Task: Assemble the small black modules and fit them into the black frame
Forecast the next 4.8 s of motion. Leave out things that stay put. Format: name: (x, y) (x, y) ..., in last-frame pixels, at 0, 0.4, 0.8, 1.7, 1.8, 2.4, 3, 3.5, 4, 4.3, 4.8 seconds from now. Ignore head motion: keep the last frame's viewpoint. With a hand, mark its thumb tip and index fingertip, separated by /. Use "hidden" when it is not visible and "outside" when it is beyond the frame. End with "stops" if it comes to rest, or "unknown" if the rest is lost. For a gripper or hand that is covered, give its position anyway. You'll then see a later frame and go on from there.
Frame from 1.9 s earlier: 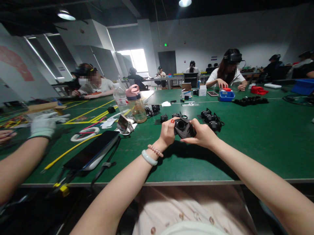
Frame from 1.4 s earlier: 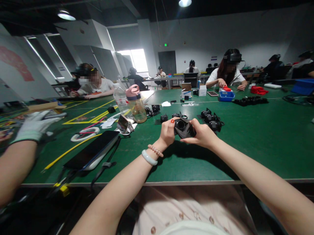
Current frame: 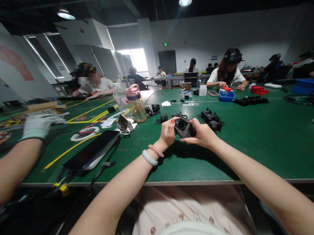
black module with round ring: (180, 124) (180, 124) (180, 124) (180, 124) (180, 123) (180, 123) (179, 122) (179, 122) (174, 120) stops
left hand: (174, 121)/(183, 123) (174, 121)/(183, 122) (174, 121)/(183, 122) (174, 121)/(183, 122) (174, 120)/(183, 122) (174, 120)/(183, 122) (172, 119)/(182, 120) (171, 118)/(181, 119) (165, 116)/(176, 116) (164, 115)/(175, 115) (167, 115)/(176, 117)

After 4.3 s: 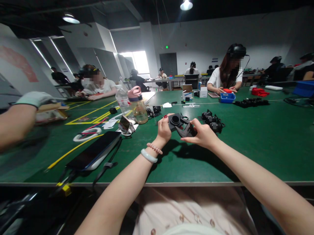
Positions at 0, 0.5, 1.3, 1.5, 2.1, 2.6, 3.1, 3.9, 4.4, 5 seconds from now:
black module with round ring: (174, 121) (176, 123) (175, 127) (174, 128) (176, 129) (179, 132) (179, 132) (180, 130) (181, 129) (182, 127)
left hand: (165, 116)/(176, 117) (168, 117)/(177, 118) (171, 118)/(179, 123) (171, 118)/(179, 124) (173, 120)/(181, 126) (175, 124)/(180, 128) (176, 123)/(182, 128) (176, 122)/(183, 126) unknown
right hand: (183, 141)/(190, 128) (184, 141)/(190, 127) (185, 143)/(190, 127) (185, 144)/(189, 128) (185, 145)/(189, 129) (184, 147)/(188, 132) (185, 147)/(189, 132) (185, 145)/(190, 131) (185, 144)/(190, 129) (184, 143)/(190, 130)

